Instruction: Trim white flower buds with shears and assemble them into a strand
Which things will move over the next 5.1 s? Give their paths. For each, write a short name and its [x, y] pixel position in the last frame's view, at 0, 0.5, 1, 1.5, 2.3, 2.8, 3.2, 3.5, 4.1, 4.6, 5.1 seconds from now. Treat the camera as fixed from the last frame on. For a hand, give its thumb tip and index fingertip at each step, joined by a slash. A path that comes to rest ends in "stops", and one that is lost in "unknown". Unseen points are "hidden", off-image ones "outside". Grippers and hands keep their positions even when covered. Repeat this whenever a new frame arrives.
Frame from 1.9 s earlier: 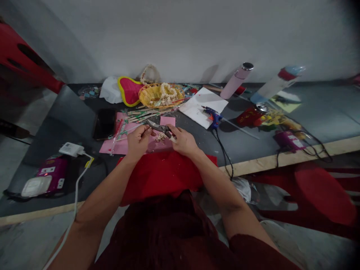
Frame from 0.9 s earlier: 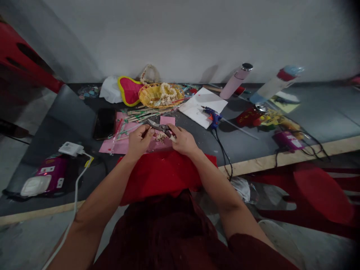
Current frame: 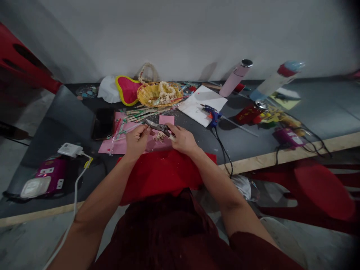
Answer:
pruning shears: [163, 128] [164, 129] [163, 128] [163, 128] [179, 122] [186, 127] stops
thin pale stem: [147, 127] [149, 130] [148, 127] [148, 127] [142, 122] [156, 131] [161, 134] [162, 133] [152, 130] stops
left hand: [150, 129]/[154, 133] [152, 130]/[155, 137] [150, 129]/[153, 128] [150, 129]/[154, 132] [142, 122]/[146, 125] [156, 134]/[159, 132] [158, 139]/[161, 138] [158, 138]/[161, 138] [153, 131]/[154, 130] stops
right hand: [170, 137]/[166, 124] [172, 137]/[166, 123] [170, 136]/[167, 122] [170, 136]/[166, 123] [177, 130]/[181, 116] [173, 126]/[170, 129] [164, 134]/[167, 143] [166, 133]/[163, 141] [168, 133]/[165, 134] [172, 134]/[164, 132] [172, 138]/[162, 139]

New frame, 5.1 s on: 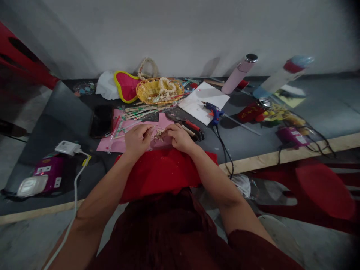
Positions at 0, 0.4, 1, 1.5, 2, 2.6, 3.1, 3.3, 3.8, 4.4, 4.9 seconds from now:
thin pale stem: [151, 128] [153, 128] [154, 129] [156, 131] [159, 132] [161, 131] [159, 130] [161, 131] stops
left hand: [153, 129]/[154, 128] [154, 129]/[155, 129] [155, 130]/[156, 129] [156, 132]/[158, 130] [159, 134]/[162, 132] [160, 134]/[161, 133] [158, 137]/[161, 134] [159, 134]/[161, 133] [159, 132]/[161, 133] [160, 133]/[162, 133] [159, 136]/[162, 134]
right hand: [172, 137]/[161, 137] [175, 135]/[164, 130] [163, 139]/[159, 137] [164, 137]/[161, 136] [166, 136]/[160, 134] stops

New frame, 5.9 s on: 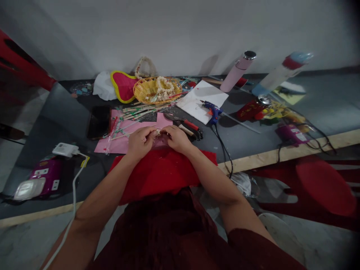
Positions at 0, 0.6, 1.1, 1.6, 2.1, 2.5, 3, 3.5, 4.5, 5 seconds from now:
pruning shears: [184, 125] [180, 122] [183, 113] [184, 113] [164, 124] [159, 125] stops
thin pale stem: [156, 131] [151, 130] [150, 128] [149, 126] [142, 124] stops
left hand: [155, 132]/[158, 131] [154, 131]/[155, 130] [153, 130]/[153, 129] [150, 128]/[152, 126] [144, 124]/[145, 123] [145, 125]/[146, 123] [145, 126]/[147, 126] stops
right hand: [165, 136]/[160, 134] [178, 128]/[184, 127] [182, 118]/[186, 124] [180, 125]/[180, 120] [172, 136]/[166, 131] [171, 137]/[164, 129] stops

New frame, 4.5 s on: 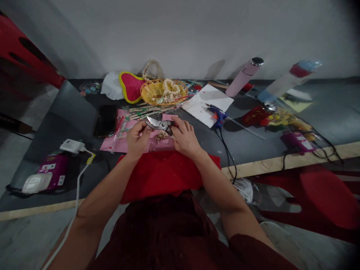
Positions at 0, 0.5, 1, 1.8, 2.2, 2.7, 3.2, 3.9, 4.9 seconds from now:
pruning shears: [165, 127] [165, 127] [165, 127] [187, 120] [190, 129] stops
thin pale stem: [147, 126] [147, 126] [147, 127] [155, 127] [155, 127] [156, 127] [155, 127] [156, 128] [162, 132]
left hand: [152, 126]/[153, 127] [152, 127]/[154, 129] [152, 126]/[153, 129] [156, 129]/[159, 128] [158, 130]/[160, 127] [158, 129]/[160, 126] [157, 130]/[160, 126] [158, 130]/[161, 128] [162, 133]/[164, 132]
right hand: [175, 137]/[169, 129] [175, 136]/[169, 130] [174, 135]/[169, 130] [187, 131]/[188, 125] [177, 132]/[172, 130] [168, 141]/[160, 139] [172, 138]/[162, 136] [169, 141]/[165, 140] [167, 135]/[167, 135]

